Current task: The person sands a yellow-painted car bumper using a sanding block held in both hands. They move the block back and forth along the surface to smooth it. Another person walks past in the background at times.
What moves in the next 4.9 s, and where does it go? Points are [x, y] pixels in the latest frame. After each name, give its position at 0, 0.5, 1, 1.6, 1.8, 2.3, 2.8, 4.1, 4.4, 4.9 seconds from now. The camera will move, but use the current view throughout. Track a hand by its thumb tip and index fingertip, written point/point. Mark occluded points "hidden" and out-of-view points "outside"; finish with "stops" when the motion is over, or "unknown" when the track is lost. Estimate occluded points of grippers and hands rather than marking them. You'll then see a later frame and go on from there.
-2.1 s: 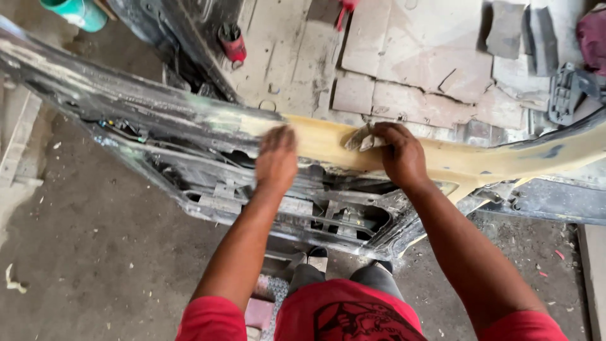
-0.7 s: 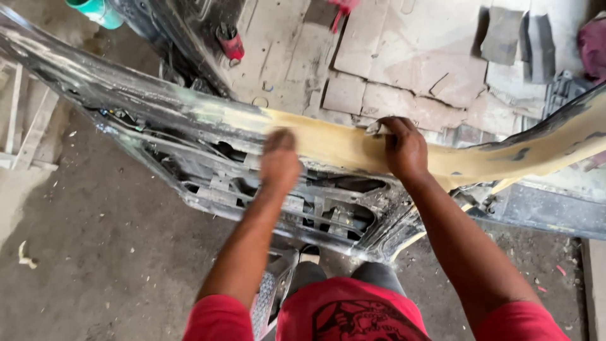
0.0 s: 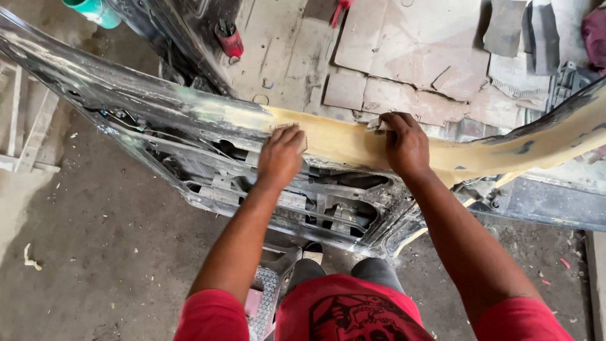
tan sandpaper piece: [292, 135] [286, 144] [319, 154] [335, 158] [292, 143] [315, 150] [323, 150] [359, 161] [335, 157] [323, 151]
crumpled grey rag: [378, 124] [375, 123] [374, 126] [379, 127] [376, 128] [383, 124] [386, 124] [376, 131] [374, 133] [418, 147]
left hand: [295, 149]/[298, 132] [285, 146]/[293, 134] [310, 154]/[318, 145] [321, 154]/[331, 148] [297, 149]/[303, 139] [314, 156]/[324, 146] [316, 154]/[323, 146] [346, 165]/[351, 161] [333, 167]/[339, 155] [317, 154]/[322, 141]
right hand: [392, 128]/[382, 118] [390, 128]/[381, 118] [390, 131]/[381, 120] [392, 131]/[385, 118] [393, 129]/[385, 117] [397, 130]/[389, 117] [396, 132]/[388, 120] [387, 139]/[384, 122] [389, 132]/[382, 123] [425, 160]/[416, 146]

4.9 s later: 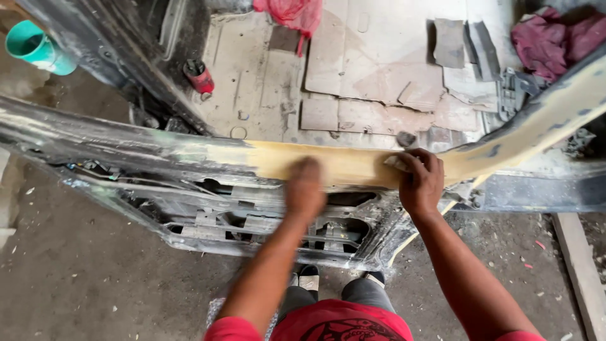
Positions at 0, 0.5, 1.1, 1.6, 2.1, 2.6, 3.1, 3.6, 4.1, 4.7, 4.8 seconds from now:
tan sandpaper piece: [311, 170] [224, 161] [177, 184] [251, 153] [262, 151] [268, 145] [263, 144] [254, 151] [331, 161] [304, 162] [349, 165]
crumpled grey rag: [401, 154] [355, 155] [189, 159] [336, 159] [441, 153] [327, 150] [393, 149] [290, 145] [422, 151] [419, 156] [420, 150]
left hand: [305, 173]/[309, 160] [220, 176]/[221, 156] [177, 197]/[175, 174] [247, 165]/[247, 144] [255, 163]/[258, 144] [260, 159]/[265, 140] [257, 159]/[260, 139] [247, 167]/[249, 146] [329, 172]/[336, 159] [324, 165]/[326, 155] [343, 168]/[346, 157]
right hand: [409, 166]/[399, 154] [353, 172]/[352, 161] [212, 180]/[196, 160] [354, 171]/[344, 159] [454, 161]/[449, 157] [336, 167]/[327, 155] [385, 159]/[387, 152] [306, 166]/[292, 148] [429, 168]/[422, 157] [428, 174]/[415, 157] [428, 175]/[414, 157]

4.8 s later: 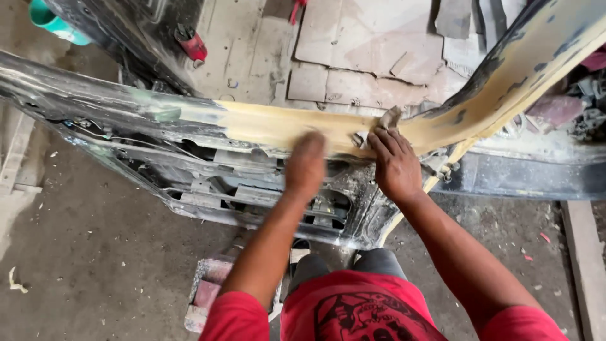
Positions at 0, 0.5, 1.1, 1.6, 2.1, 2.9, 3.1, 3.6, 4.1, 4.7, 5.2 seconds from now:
tan sandpaper piece: [312, 142] [272, 131] [275, 127] [279, 132] [302, 138] [299, 140] [271, 134] [309, 143] [283, 140] [284, 139] [349, 133]
crumpled grey rag: [378, 128] [379, 128] [382, 128] [380, 130] [380, 131] [378, 130] [375, 133] [349, 129] [343, 128] [342, 130] [382, 122]
left hand: [305, 145]/[310, 134] [286, 140]/[290, 127] [281, 144]/[288, 128] [287, 146]/[297, 132] [299, 151]/[306, 137] [293, 150]/[297, 137] [282, 147]/[285, 131] [305, 154]/[309, 138] [287, 151]/[288, 135] [297, 150]/[296, 137] [347, 148]/[345, 139]
right hand: [384, 153]/[372, 135] [387, 154]/[374, 135] [386, 154]/[374, 137] [384, 153]/[375, 137] [384, 154]/[375, 138] [379, 152]/[371, 137] [376, 154]/[370, 138] [350, 153]/[346, 135] [339, 154]/[335, 133] [341, 155]/[337, 133] [375, 152]/[371, 137]

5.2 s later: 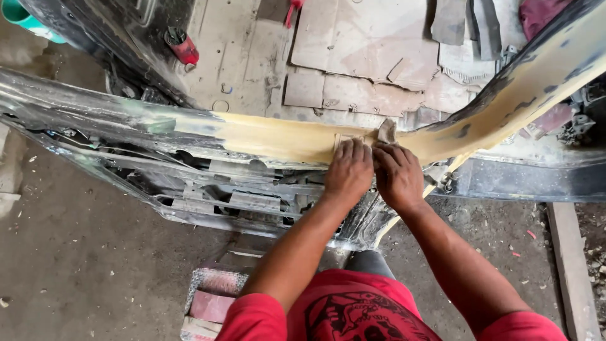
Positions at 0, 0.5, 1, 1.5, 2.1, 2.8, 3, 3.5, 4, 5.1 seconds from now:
tan sandpaper piece: [349, 144] [325, 155] [274, 151] [199, 122] [346, 118] [307, 127] [304, 124] [341, 128] [324, 128] [337, 124]
crumpled grey rag: [384, 134] [387, 147] [326, 138] [214, 133] [353, 152] [366, 149] stops
left hand: [348, 160]/[345, 150] [329, 163]/[330, 149] [278, 161]/[280, 146] [200, 138]/[199, 115] [327, 140]/[343, 123] [307, 129]/[301, 120] [304, 129]/[295, 121] [344, 132]/[333, 127] [332, 131]/[323, 122] [344, 131]/[331, 125]
right hand: [378, 165]/[373, 150] [388, 164]/[383, 150] [328, 162]/[322, 145] [237, 162]/[217, 148] [364, 138]/[356, 132] [362, 153]/[370, 147] [360, 154]/[369, 147] [362, 155]/[371, 147] [362, 153]/[371, 147] [366, 156]/[373, 149]

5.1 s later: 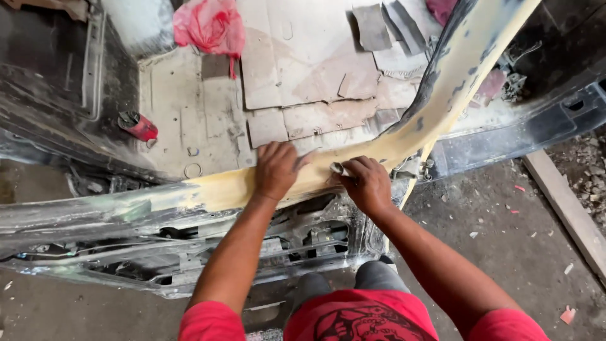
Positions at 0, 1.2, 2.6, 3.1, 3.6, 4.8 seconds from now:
tan sandpaper piece: [304, 157] [310, 165] [319, 158] [314, 161] [325, 159] [308, 168]
crumpled grey rag: [340, 170] [344, 175] [340, 171] [339, 177] [337, 177] [341, 183]
left hand: [312, 162]/[299, 160] [316, 165]/[302, 163] [323, 156]/[310, 160] [323, 163]/[307, 164] [328, 157]/[311, 160] [315, 161]/[300, 164]

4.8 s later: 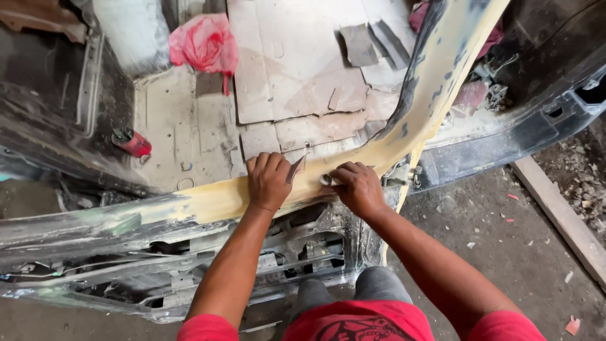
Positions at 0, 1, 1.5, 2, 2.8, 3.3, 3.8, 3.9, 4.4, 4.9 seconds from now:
tan sandpaper piece: [296, 166] [295, 166] [318, 156] [310, 151] [288, 166] [308, 154] [309, 152] [291, 166] [331, 156] [307, 152]
left hand: [304, 159]/[289, 162] [303, 158]/[290, 160] [315, 153]/[301, 159] [310, 155]/[300, 158] [299, 157]/[283, 159] [309, 155]/[293, 159] [311, 152]/[298, 156] [301, 157]/[287, 160] [325, 154]/[311, 155] [314, 152]/[300, 156]

